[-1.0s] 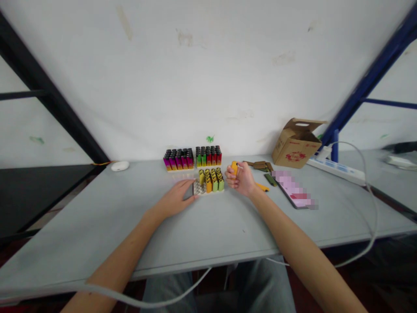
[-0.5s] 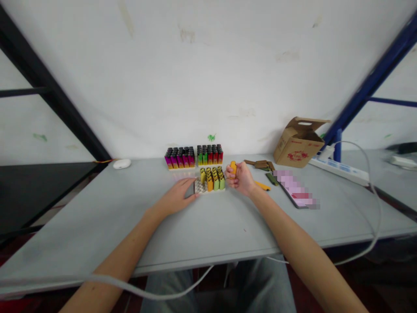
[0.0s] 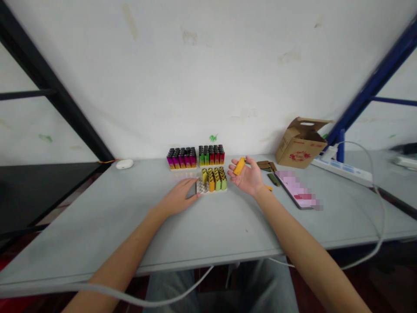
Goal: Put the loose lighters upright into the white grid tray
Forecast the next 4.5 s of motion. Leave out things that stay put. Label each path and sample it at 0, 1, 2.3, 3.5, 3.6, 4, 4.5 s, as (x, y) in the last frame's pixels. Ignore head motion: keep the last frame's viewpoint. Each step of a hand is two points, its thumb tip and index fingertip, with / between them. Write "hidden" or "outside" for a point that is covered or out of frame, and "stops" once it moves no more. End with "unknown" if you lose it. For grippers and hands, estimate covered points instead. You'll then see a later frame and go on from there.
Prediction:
yellow lighter: (240, 166) (205, 173) (205, 177) stops
yellow lighter: (269, 188) (269, 188) (269, 188) (269, 188) (269, 188) (269, 188) (248, 175)
right hand: (244, 157)/(236, 161) (203, 172)/(203, 169) (210, 171)/(207, 169) (238, 173)/(237, 169) (239, 172)/(241, 170) (236, 175)/(238, 175) (232, 176)/(234, 165)

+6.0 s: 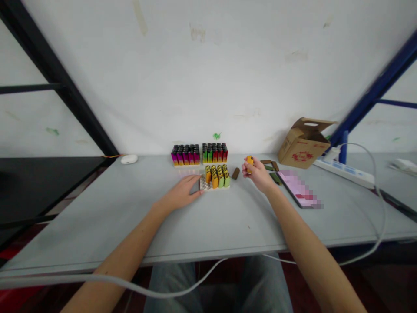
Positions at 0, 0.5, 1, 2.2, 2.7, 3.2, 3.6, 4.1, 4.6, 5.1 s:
yellow lighter: (250, 163) (245, 169) (242, 168) (242, 168) (240, 168) (230, 164) (208, 175) (208, 179) stops
right hand: (244, 160)/(245, 162) (244, 162)/(244, 172) (241, 163)/(240, 171) (245, 161)/(239, 168) (240, 162)/(232, 161) (227, 162)/(223, 158) (206, 174)/(205, 173) (208, 179)/(206, 177) (231, 163)/(228, 163) (234, 175)/(238, 172)

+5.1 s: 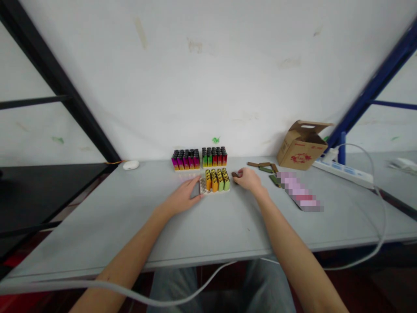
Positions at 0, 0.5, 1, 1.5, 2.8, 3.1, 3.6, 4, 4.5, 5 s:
brown lighter: (237, 175) (237, 164) (240, 163) (236, 166) (238, 165) (239, 163) (235, 163) (214, 177) (210, 184) (209, 186)
right hand: (234, 178)/(237, 175) (235, 162)/(236, 164) (241, 154)/(237, 157) (239, 156)/(232, 163) (239, 158)/(235, 165) (240, 157)/(236, 163) (233, 159)/(230, 159) (215, 178)/(213, 174) (212, 188)/(206, 183) (213, 185)/(206, 184)

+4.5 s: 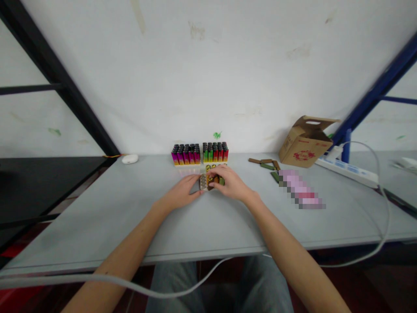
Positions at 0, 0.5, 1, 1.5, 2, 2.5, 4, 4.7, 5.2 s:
brown lighter: (254, 161) (254, 161) (254, 161) (254, 161) (254, 161) (247, 162) (244, 162) stops
right hand: (212, 183)/(206, 178) (214, 181)/(207, 180) (214, 180)/(208, 180) (213, 181)/(208, 178) (230, 164)/(228, 158) (243, 166)/(244, 164) (243, 151)/(236, 158) (244, 153)/(240, 163) (241, 158)/(242, 166)

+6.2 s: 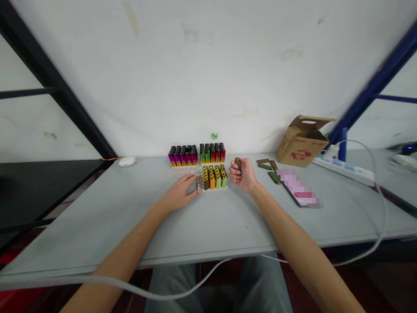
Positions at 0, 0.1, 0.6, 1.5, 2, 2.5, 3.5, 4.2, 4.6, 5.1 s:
brown lighter: (238, 164) (238, 164) (236, 163) (238, 162) (216, 175) (195, 169) (199, 173) stops
brown lighter: (263, 161) (263, 161) (263, 161) (263, 161) (263, 161) (263, 161) (263, 161) (247, 165) (237, 169) (237, 164)
left hand: (200, 190)/(200, 177) (200, 190)/(201, 177) (200, 190)/(200, 177) (200, 189)/(200, 176) (199, 181)/(197, 170) (192, 172)/(191, 169) (199, 172)/(200, 170) (199, 178)/(200, 177) stops
right hand: (237, 158)/(239, 167) (237, 158)/(238, 167) (237, 158)/(234, 162) (237, 156)/(233, 160) (212, 177)/(210, 174) (222, 166)/(218, 166) (235, 165)/(232, 164) (242, 167)/(244, 164) (234, 170)/(237, 168) (235, 166)/(236, 163)

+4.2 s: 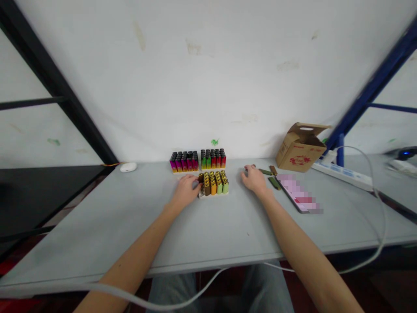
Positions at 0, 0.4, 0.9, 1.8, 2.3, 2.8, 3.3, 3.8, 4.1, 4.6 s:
brown lighter: (247, 170) (238, 175) (238, 170) (243, 170) (243, 169) (246, 166) (228, 173) (218, 179) (217, 183) (195, 175)
left hand: (200, 183)/(201, 182) (200, 184)/(201, 182) (201, 185)/(201, 182) (201, 185)/(201, 182) (201, 185)/(202, 182) (198, 181)/(194, 164) (209, 183)/(209, 172) (210, 185)/(216, 182) (213, 187)/(217, 183) (196, 174)/(194, 173)
right hand: (243, 172)/(244, 169) (235, 176)/(238, 173) (235, 172)/(236, 168) (242, 165)/(242, 170) (243, 164)/(243, 171) (249, 162)/(242, 163) (227, 173)/(226, 169) (219, 180)/(219, 176) (220, 176)/(219, 176) (241, 166)/(239, 166)

